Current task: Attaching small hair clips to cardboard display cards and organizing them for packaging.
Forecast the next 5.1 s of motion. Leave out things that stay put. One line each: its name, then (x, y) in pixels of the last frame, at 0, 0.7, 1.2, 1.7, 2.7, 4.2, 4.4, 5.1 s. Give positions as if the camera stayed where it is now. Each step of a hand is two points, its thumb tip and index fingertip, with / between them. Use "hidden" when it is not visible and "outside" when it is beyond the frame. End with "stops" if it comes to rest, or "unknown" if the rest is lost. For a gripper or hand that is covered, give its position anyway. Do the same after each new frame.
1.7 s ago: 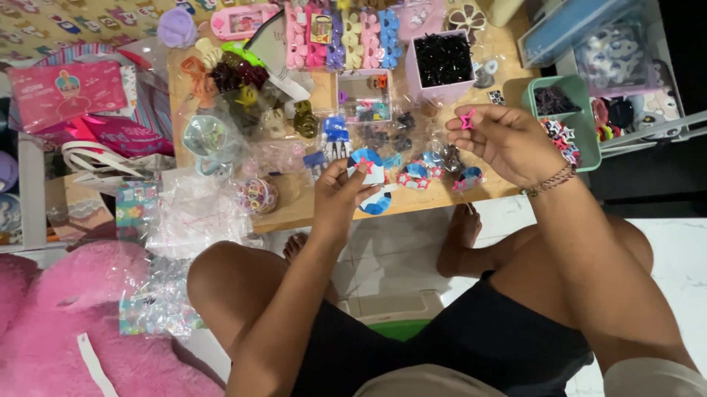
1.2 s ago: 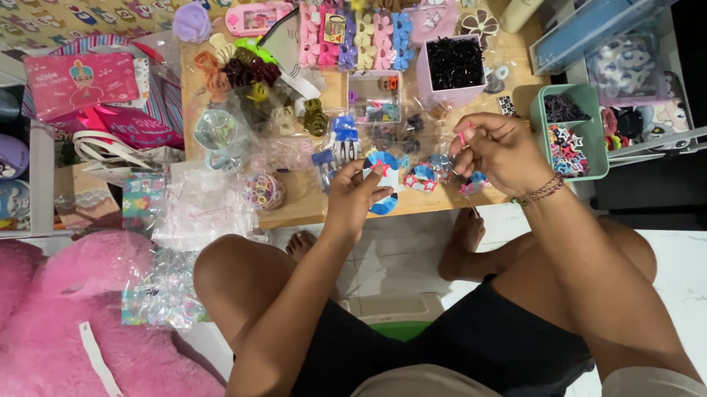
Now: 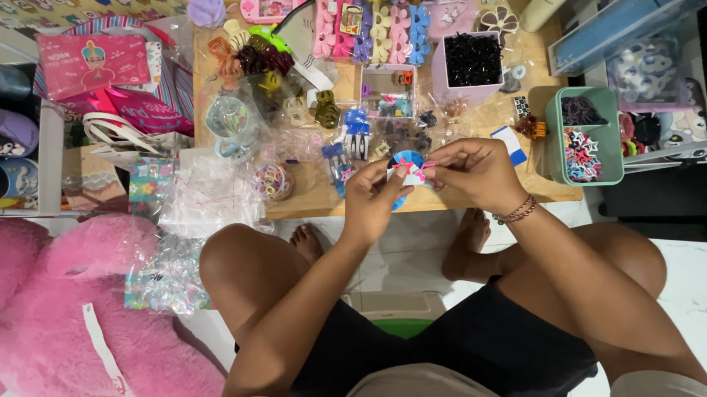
magenta star hair clip: (420, 171) (414, 169) (416, 166) (416, 164) (423, 166) (425, 158) (427, 159) (431, 158)
coral pink star hair clip: (403, 167) (401, 166) (401, 164) (401, 164) (403, 165) (402, 165) (404, 164) (376, 157)
left hand: (403, 170)/(402, 162) (402, 167)/(403, 162) (398, 164)/(399, 160) (399, 164)/(400, 160) (403, 166)/(406, 157) (402, 164)/(408, 160) (404, 166)/(409, 161) (377, 155)/(377, 139)
right hand: (425, 174)/(428, 157) (418, 171)/(423, 161) (411, 180)/(418, 152) (408, 186)/(418, 155) (419, 172)/(427, 156) (418, 159)/(422, 175) stops

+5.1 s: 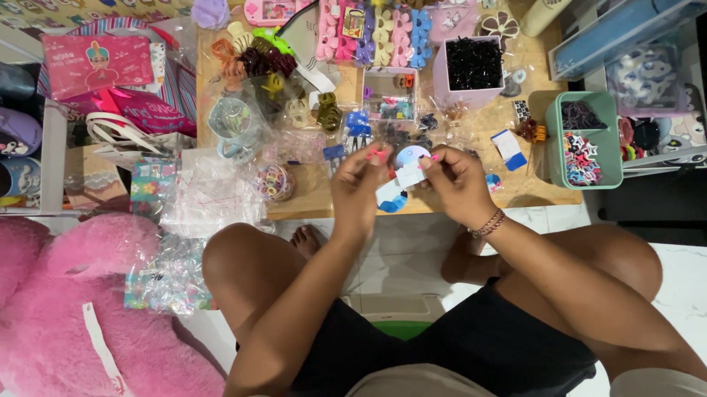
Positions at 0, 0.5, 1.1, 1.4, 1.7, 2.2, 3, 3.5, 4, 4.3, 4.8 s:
blue and white display card: (412, 164) (410, 167) (405, 170) (404, 168) (403, 170) (405, 170) (407, 170) (413, 165) (416, 161) (420, 163) (430, 155)
magenta star hair clip: (433, 160) (425, 163) (422, 168) (419, 171) (418, 173) (419, 173) (421, 175) (423, 165) (430, 159) (437, 162) (446, 155)
coral pink star hair clip: (378, 158) hidden hidden hidden hidden hidden hidden hidden hidden hidden (394, 162)
left hand: (380, 157)/(380, 140) (409, 169)/(401, 188) (412, 174)/(408, 183) (411, 173)/(408, 180) (411, 175)/(409, 182) (410, 178)/(407, 183) (415, 172)/(418, 171) (412, 163)/(421, 169) (405, 168)/(409, 176) (406, 172)/(408, 175) (395, 165)/(391, 147)
right hand: (424, 158)/(426, 173) (420, 163)/(425, 178) (416, 164)/(418, 179) (422, 162)/(424, 188) (423, 163)/(422, 181) (424, 161)/(423, 177) (427, 162)/(424, 176) (433, 155)/(431, 171) (426, 163)/(430, 172) (420, 174)/(426, 172) (434, 165)/(436, 159)

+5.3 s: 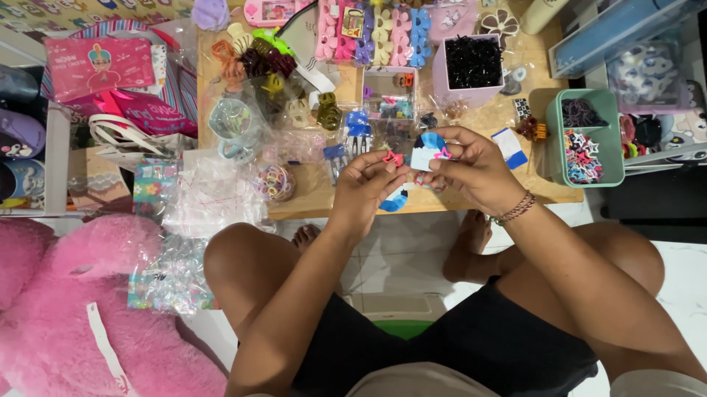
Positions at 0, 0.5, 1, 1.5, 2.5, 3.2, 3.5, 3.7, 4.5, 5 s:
blue and white display card: (428, 151) (433, 147) (435, 145) (438, 146) (436, 160) (433, 163) (431, 160) (430, 160) (399, 175) (398, 178)
magenta star hair clip: (443, 153) (447, 150) (450, 149) (450, 157) (448, 153) (448, 157) (448, 158) (448, 158) (415, 173) (415, 174)
coral pink star hair clip: (393, 159) (394, 161) (395, 162) (393, 161) (397, 169) (397, 169) (402, 173) (404, 172) hidden hidden
left hand: (393, 164)/(390, 156) (391, 163)/(393, 156) (390, 164)/(393, 153) (387, 161)/(391, 152) (390, 162)/(394, 160) (393, 164)/(398, 159) (400, 171)/(405, 163) (400, 170)/(405, 163) (416, 181)/(405, 167) (408, 178)/(406, 184)
right hand: (433, 164)/(429, 138) (437, 159)/(435, 132) (442, 157)/(438, 132) (453, 149)/(443, 132) (448, 164)/(430, 142) (444, 167)/(433, 147) (440, 165)/(432, 153) (437, 166)/(429, 155) (418, 178)/(412, 169) (417, 180)/(418, 171)

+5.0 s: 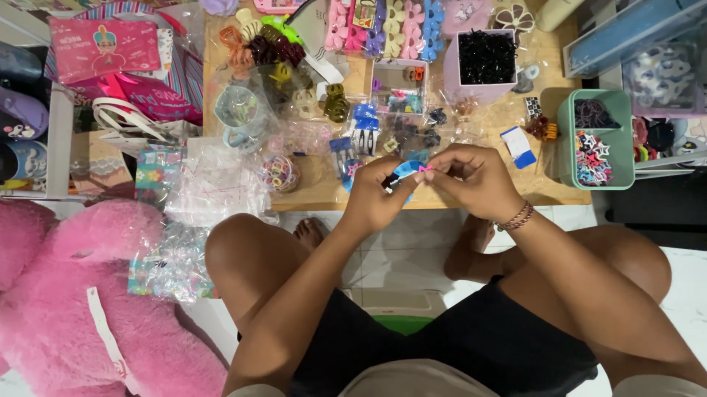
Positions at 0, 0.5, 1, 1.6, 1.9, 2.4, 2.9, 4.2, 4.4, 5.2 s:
blue and white display card: (407, 173) (408, 167) (410, 172) (412, 180) (419, 173) (414, 176) (396, 188) (403, 195) stops
magenta star hair clip: (424, 170) (426, 167) (456, 159) (459, 165) (460, 169) hidden hidden (448, 159) (446, 161) (441, 156)
blue and white slotted display card: (408, 198) (408, 198) (408, 198) (408, 198) (408, 198) (408, 198) (408, 198) (405, 159) (406, 158) (412, 160)
left hand: (417, 174)/(415, 179) (413, 166)/(412, 177) (411, 171)/(410, 183) (415, 172)/(414, 190) (407, 158)/(419, 177) (410, 162)/(415, 175) (392, 178)/(383, 184) (401, 161)/(402, 168) (402, 163)/(404, 170) (408, 162)/(412, 165)
right hand: (425, 176)/(427, 167) (430, 163)/(429, 161) (455, 164)/(447, 154) (416, 198)/(414, 159) (425, 186)/(425, 152) (453, 153)/(435, 144) (461, 141)/(443, 133) (456, 152)/(446, 140) (450, 147)/(445, 137) (447, 148)/(449, 129)

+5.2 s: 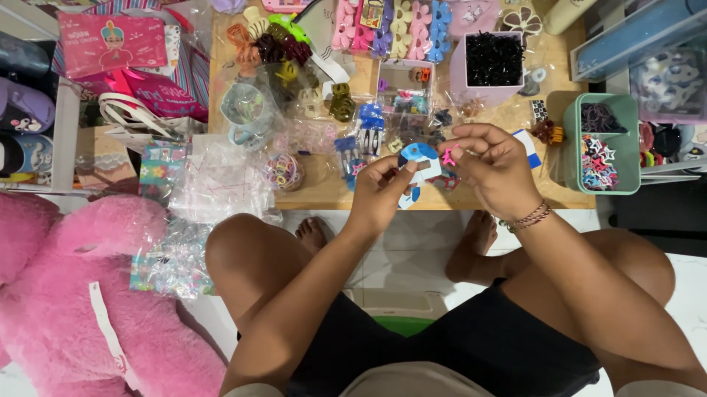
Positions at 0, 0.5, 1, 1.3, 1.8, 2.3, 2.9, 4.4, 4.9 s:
magenta star hair clip: (447, 158) (436, 161) (432, 160) (426, 164) (425, 169) (433, 161) (457, 145) (450, 149) (444, 148)
coral pink star hair clip: hidden hidden hidden hidden hidden hidden (393, 172) (399, 155) (398, 160)
blue and white slotted display card: (420, 161) (421, 160) (419, 159) (413, 166) (411, 166) (421, 162) (447, 147) (441, 148) (435, 147)
left hand: (414, 163)/(418, 166) (415, 163)/(419, 171) (414, 164)/(418, 170) (425, 172)/(421, 177) (420, 164)/(419, 178) (408, 155)/(417, 171) (395, 154)/(384, 119) (393, 150)/(397, 146) (397, 159)/(389, 129)
right hand: (453, 150)/(455, 131) (442, 152)/(442, 141) (427, 156)/(428, 153) (427, 164)/(427, 165) (431, 162)/(430, 169) (443, 151)/(443, 163) (466, 138)/(466, 131) (457, 150)/(451, 143) (452, 152)/(443, 145)

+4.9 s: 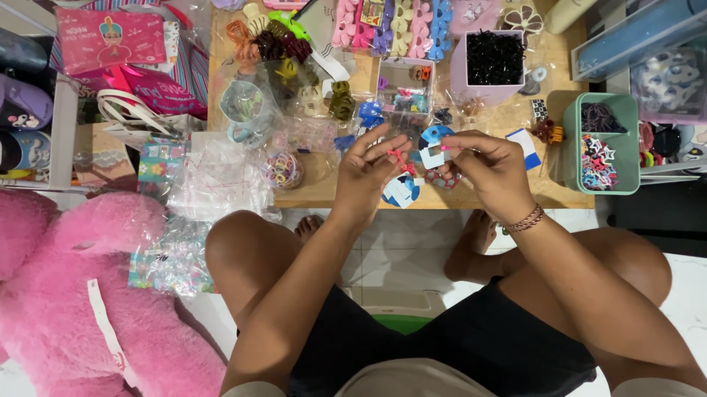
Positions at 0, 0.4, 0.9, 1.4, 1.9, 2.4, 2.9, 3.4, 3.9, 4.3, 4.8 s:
magenta star hair clip: (444, 147) (446, 144) (442, 146) (440, 148) (436, 150) (435, 155) (433, 157) (434, 157) (434, 156) (435, 157) (445, 165)
coral pink star hair clip: (398, 158) (406, 162) (418, 165) (415, 162) (413, 163) (411, 166) (407, 165) (403, 161) (404, 161) (403, 159) (413, 167)
blue and white slotted display card: (435, 146) (437, 147) (429, 151) (425, 152) (423, 154) (419, 157) (419, 156) (420, 158) (420, 156) (419, 156) (429, 160)
left hand: (397, 158)/(389, 127) (403, 156)/(395, 147) (418, 170)/(401, 145) (412, 161)/(402, 151) (412, 161)/(401, 152) (411, 164)/(406, 159) (410, 164)/(406, 156) (412, 164)/(404, 150) (413, 163)/(407, 144) (412, 163)/(405, 138) (420, 168)/(410, 145)
right hand: (452, 151)/(443, 143) (448, 154)/(442, 144) (443, 159)/(435, 151) (438, 162)/(432, 152) (435, 164)/(429, 155) (431, 166)/(426, 157) (433, 165)/(433, 145) (434, 167)/(437, 139) (432, 168)/(435, 139) (433, 168)/(435, 140) (425, 173)/(436, 138)

